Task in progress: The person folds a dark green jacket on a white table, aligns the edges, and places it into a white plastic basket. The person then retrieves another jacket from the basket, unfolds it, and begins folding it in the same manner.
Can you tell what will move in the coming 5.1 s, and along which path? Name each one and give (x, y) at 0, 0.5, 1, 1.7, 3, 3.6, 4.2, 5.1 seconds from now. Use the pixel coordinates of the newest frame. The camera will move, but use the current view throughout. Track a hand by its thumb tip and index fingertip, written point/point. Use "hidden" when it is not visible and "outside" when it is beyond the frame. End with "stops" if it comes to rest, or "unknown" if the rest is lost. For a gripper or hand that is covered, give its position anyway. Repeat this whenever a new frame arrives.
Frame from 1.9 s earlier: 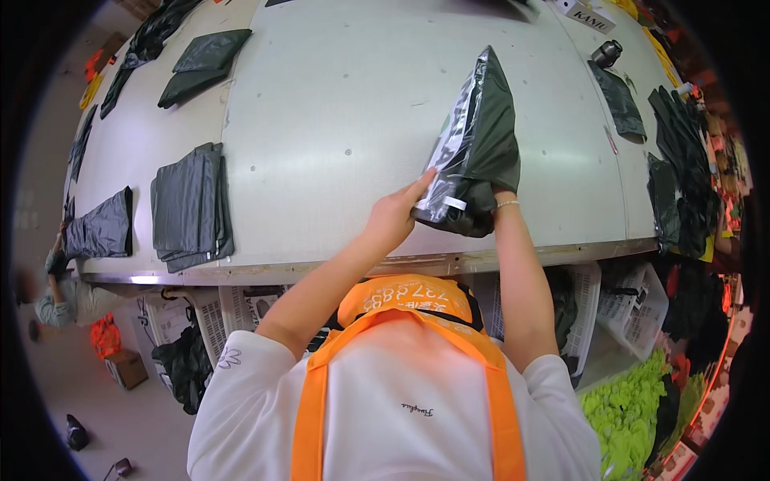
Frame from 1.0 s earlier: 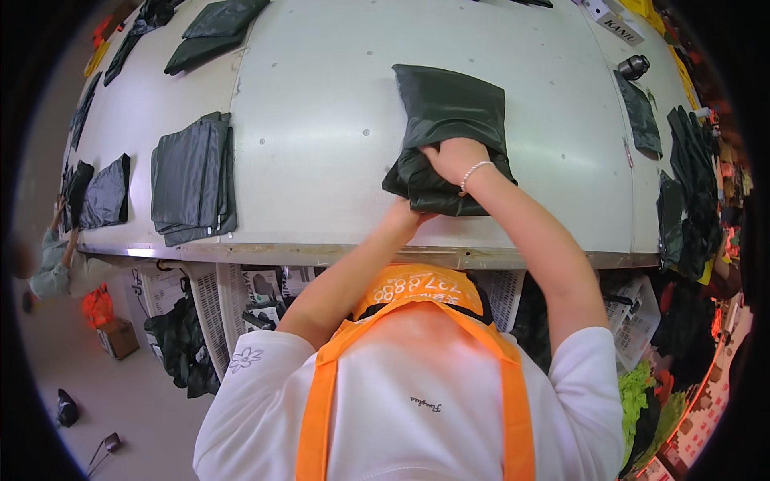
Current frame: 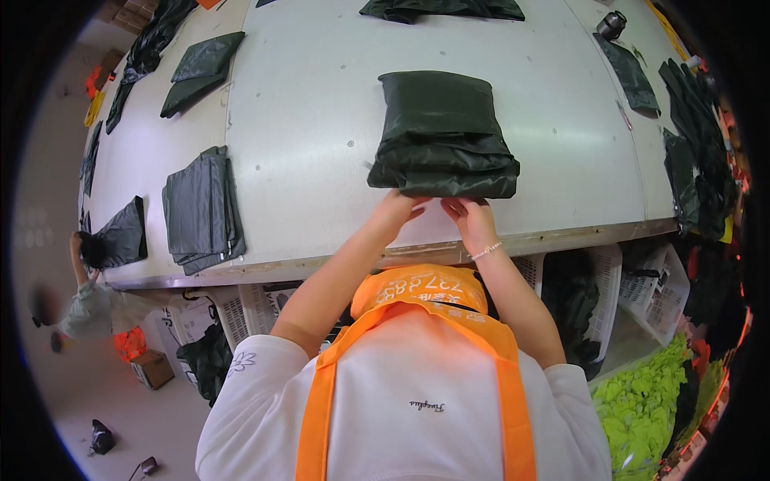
dark green pouch with HIMALAYA label: (439, 114) (444, 122) (453, 121) (437, 139) (458, 152) (449, 160) (434, 209) (426, 200)
folded dark green jacket: (443, 166) (485, 126) (493, 140) hidden (498, 189) (500, 180) hidden hidden
left hand: (425, 184)/(430, 183) (442, 132)/(489, 115) (451, 146)/(498, 134) (475, 195)/(487, 190) (462, 194)/(486, 172) (476, 207)/(482, 191) (472, 186)/(478, 159) (475, 182)/(478, 153)
right hand: (459, 197)/(453, 185) (459, 177)/(453, 175) (512, 178)/(526, 171) (514, 194)/(522, 188) (484, 221)/(484, 217) (487, 240)/(490, 238) (503, 170)/(503, 167) (492, 176)/(499, 175)

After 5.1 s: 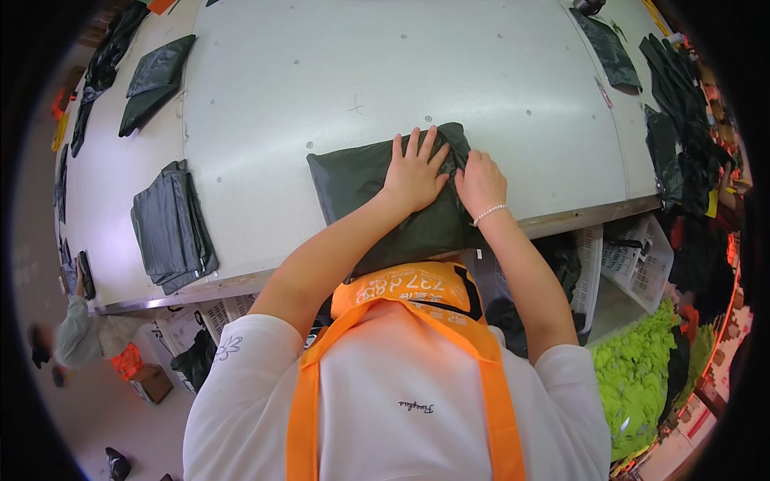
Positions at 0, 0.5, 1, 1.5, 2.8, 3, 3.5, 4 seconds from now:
dark green pouch with HIMALAYA label: (395, 198) (390, 198) (398, 203) (399, 202) (401, 198) (399, 199) (401, 198) (409, 212)
left hand: (446, 177)/(447, 145) (430, 182)/(428, 151) (425, 145)/(417, 131) (426, 130)/(421, 134) (444, 160)/(413, 142) (444, 159)/(414, 141) (446, 155)/(416, 134) (365, 217)/(327, 192)
right hand: (464, 168)/(471, 167) (434, 178)/(439, 179) (441, 130)/(436, 135) (439, 131)/(440, 134) (453, 179)/(448, 171) (454, 176)/(454, 173) (461, 250)/(465, 247) (460, 190)/(467, 186)

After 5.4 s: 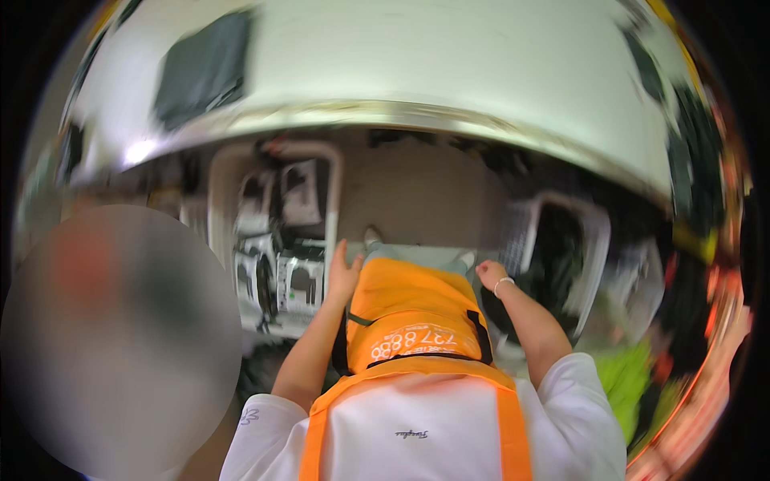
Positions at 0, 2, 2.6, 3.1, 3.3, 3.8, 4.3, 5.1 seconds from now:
dark green hooded jacket: hidden (636, 311) (565, 235) (549, 235) (529, 260) (507, 271) (643, 297) (575, 17)
left hand: (359, 256)/(341, 239) (603, 358)/(597, 349) (541, 124)/(539, 109) (602, 136)/(597, 113) (652, 284)/(664, 281) (604, 236)/(613, 242) (497, 229)/(494, 212) unknown
right hand: (476, 267)/(479, 267) (646, 298)/(645, 288) (674, 219)/(658, 211) (569, 230)/(590, 200) (571, 191)/(584, 147) (550, 228)/(543, 205) unknown

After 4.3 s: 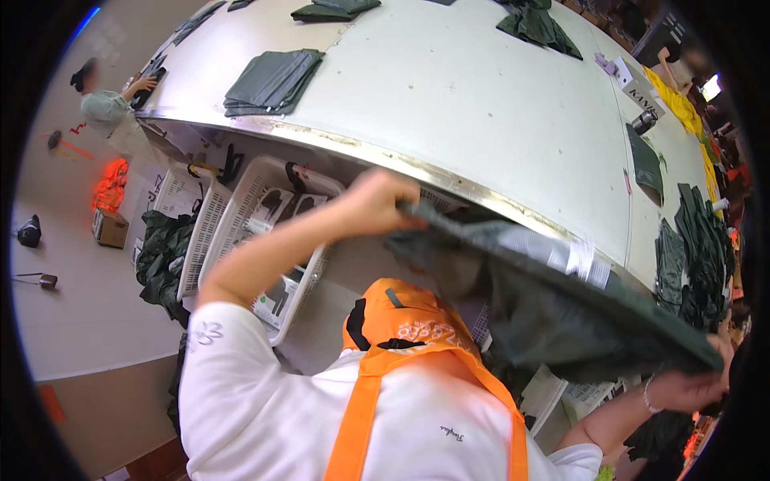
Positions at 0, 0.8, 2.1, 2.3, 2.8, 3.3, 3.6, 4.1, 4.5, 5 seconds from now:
dark green hooded jacket: (553, 295) (557, 58) (503, 130) (506, 112) (497, 131) (497, 128) (511, 123) (510, 123) (495, 128) (505, 140)
left hand: (421, 227)/(420, 212) outside (491, 122)/(499, 126) (505, 116)/(519, 122) (517, 145)/(517, 153) (526, 117)/(526, 121) (499, 99)/(497, 81) (503, 117)/(503, 107) (519, 161)/(520, 152) (484, 119)/(481, 101)
right hand: (714, 366)/(725, 337) (650, 95)/(655, 104) (528, 144)/(514, 149) (551, 117)/(529, 115) (567, 134)/(575, 125) (521, 133)/(514, 138) (575, 177)/(568, 159) (582, 150)/(588, 145) (584, 131)/(586, 138) (505, 172)/(510, 149)

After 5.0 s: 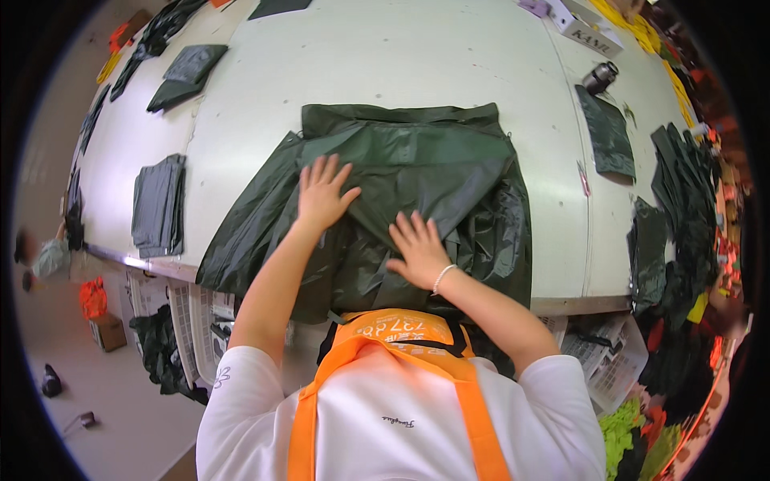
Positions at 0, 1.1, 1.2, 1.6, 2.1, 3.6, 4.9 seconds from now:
dark green hooded jacket: (385, 216) (435, 186) (439, 182) (442, 170) (443, 166) (356, 182) (372, 211)
small pink thread snips: (584, 178) (525, 143) (518, 139) (512, 133) (545, 147) (577, 189) (577, 189)
left hand: (354, 192)/(345, 166) (495, 146)/(486, 144) (497, 143)/(490, 143) (498, 135)/(497, 137) (461, 126)/(459, 111) (354, 159)/(349, 139) (402, 205)/(399, 189)
right hand: (394, 260)/(395, 224) (524, 153)/(528, 148) (512, 150)/(517, 144) (506, 141)/(511, 135) (543, 155)/(548, 150) (421, 188)/(405, 164) (409, 202)/(414, 194)

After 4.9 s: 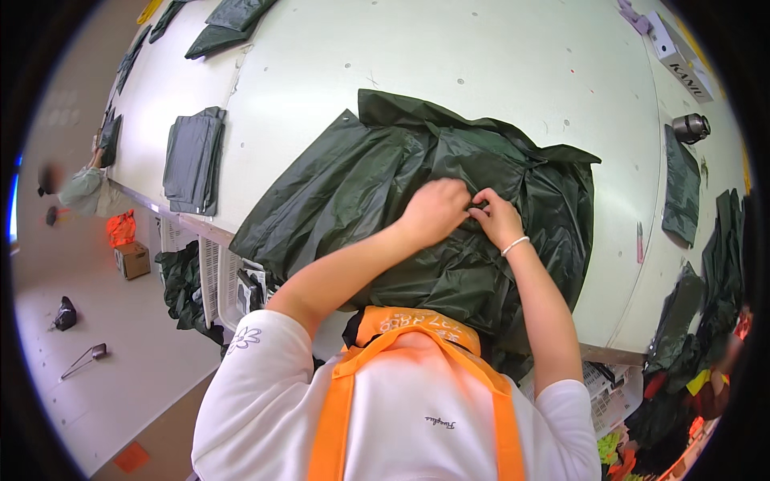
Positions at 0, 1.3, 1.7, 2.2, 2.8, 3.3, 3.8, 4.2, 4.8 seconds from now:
dark green hooded jacket: (431, 219) (444, 223) (448, 214) (451, 209) (446, 202) (459, 207) (463, 202) (471, 198) (466, 212)
left hand: (465, 217)/(465, 199) (457, 174)/(463, 164) (466, 137)/(462, 130) (458, 115)/(454, 109) (483, 142)/(495, 121) (529, 160)/(527, 136) (536, 148)/(529, 137) (543, 135)/(537, 134) (440, 123)/(433, 119)
right hand: (471, 211)/(479, 203) (472, 176)/(477, 172) (484, 145)/(488, 145) (478, 157)/(483, 153) (493, 119)/(501, 127) (554, 148)/(556, 133) (545, 143)/(547, 138) (549, 137)/(550, 134) (569, 153)/(571, 150)

